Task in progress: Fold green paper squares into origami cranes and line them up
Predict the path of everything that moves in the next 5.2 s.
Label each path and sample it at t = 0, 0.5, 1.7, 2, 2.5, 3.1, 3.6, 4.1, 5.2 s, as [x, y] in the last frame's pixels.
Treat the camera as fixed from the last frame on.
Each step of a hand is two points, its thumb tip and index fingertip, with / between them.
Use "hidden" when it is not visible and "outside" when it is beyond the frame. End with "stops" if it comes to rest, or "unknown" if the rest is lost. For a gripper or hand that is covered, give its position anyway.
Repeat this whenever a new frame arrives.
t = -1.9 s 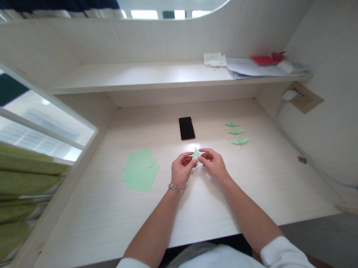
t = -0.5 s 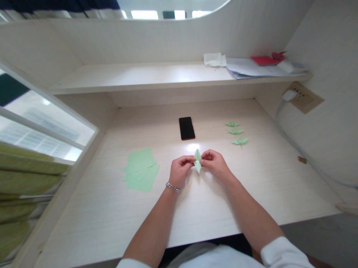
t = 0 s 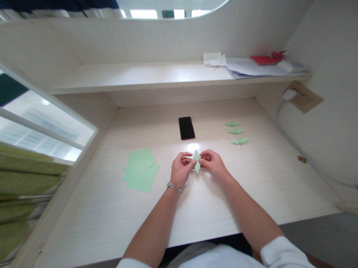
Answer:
partly folded green paper crane: [197, 162] [196, 162] [192, 159] [185, 156] [189, 157] [189, 156] [196, 161] [199, 166] [202, 172]
left hand: [197, 161]/[192, 156] [197, 161]/[191, 155] [193, 159]/[185, 153] [186, 155]/[176, 151] [189, 156]/[179, 152] [189, 156]/[180, 153] [198, 161]/[189, 156] [201, 165]/[194, 158] [205, 171]/[198, 162]
right hand: [198, 160]/[201, 157] [197, 161]/[201, 155] [194, 165]/[197, 157] [194, 169]/[196, 159] [190, 165]/[193, 168] [191, 166]/[194, 170] [198, 157]/[199, 161] [197, 159]/[199, 161] [199, 162]/[201, 167]

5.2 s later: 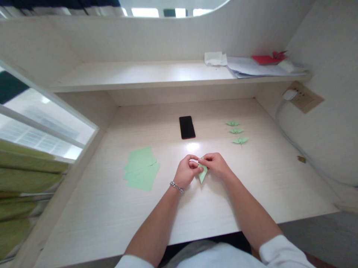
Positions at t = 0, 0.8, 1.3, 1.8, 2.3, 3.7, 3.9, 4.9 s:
partly folded green paper crane: [202, 171] [203, 171] [200, 166] [197, 161] [196, 154] [197, 159] stops
left hand: [205, 170]/[199, 161] [204, 171]/[199, 161] [202, 165]/[195, 158] [199, 161]/[191, 155] [199, 160]/[196, 156] [197, 160]/[193, 157] [197, 160]/[191, 156] [197, 159]/[196, 158]
right hand: [199, 161]/[201, 166] [201, 157]/[202, 162] [200, 157]/[200, 162] [198, 158]/[200, 164] [199, 156]/[196, 156] [199, 161]/[203, 156] [199, 158]/[202, 153] [196, 163]/[198, 156]

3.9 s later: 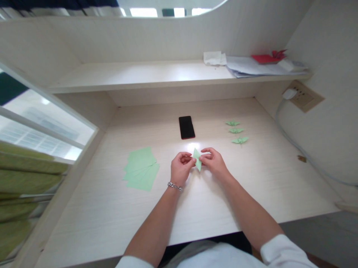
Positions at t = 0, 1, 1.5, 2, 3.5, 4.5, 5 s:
right hand: [199, 158]/[202, 153] [196, 163]/[198, 156] [197, 163]/[199, 158] [197, 158]/[199, 160] [199, 158]/[199, 160] [203, 153]/[202, 153] [201, 159]/[200, 159]

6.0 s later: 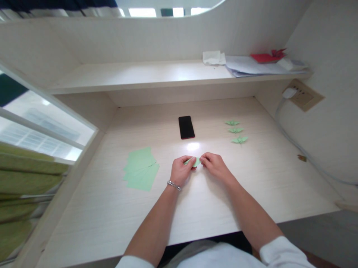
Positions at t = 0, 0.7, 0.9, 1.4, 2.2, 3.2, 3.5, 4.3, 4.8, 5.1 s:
left hand: [197, 159]/[196, 160] [199, 161]/[194, 158] [199, 160]/[194, 157] [199, 160]/[194, 156] [195, 159]/[192, 155] [197, 160]/[194, 156] [197, 160]/[194, 156] [198, 163]/[196, 160] [198, 163]/[197, 162] [198, 164]/[198, 163]
right hand: [202, 159]/[201, 163] [201, 160]/[201, 164] [200, 159]/[200, 163] [198, 160]/[199, 161] [200, 159]/[202, 160] [200, 160]/[199, 155] [200, 160]/[198, 155] [200, 162]/[199, 160] stops

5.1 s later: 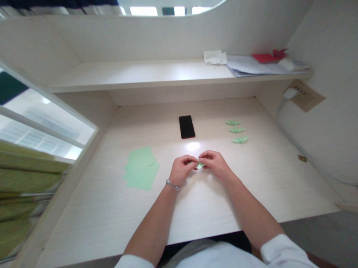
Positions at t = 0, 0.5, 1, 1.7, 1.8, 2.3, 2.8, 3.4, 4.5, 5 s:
partly folded green paper crane: [200, 165] [199, 164] [198, 164] [198, 165] [199, 165] [197, 165] [199, 168] [196, 156] [197, 160] [197, 162]
left hand: [198, 164]/[198, 162] [197, 163]/[198, 160] [198, 162]/[196, 159] [198, 163]/[192, 158] [199, 164]/[194, 159] [196, 162]/[190, 156] [197, 166]/[195, 158] stops
right hand: [199, 160]/[200, 159] [200, 160]/[200, 159] [199, 161]/[199, 159] [198, 162]/[199, 157] [198, 162]/[200, 157] [199, 162]/[202, 156] [199, 167]/[199, 159] [198, 159]/[201, 151] [198, 159]/[197, 155] [199, 161]/[197, 159]

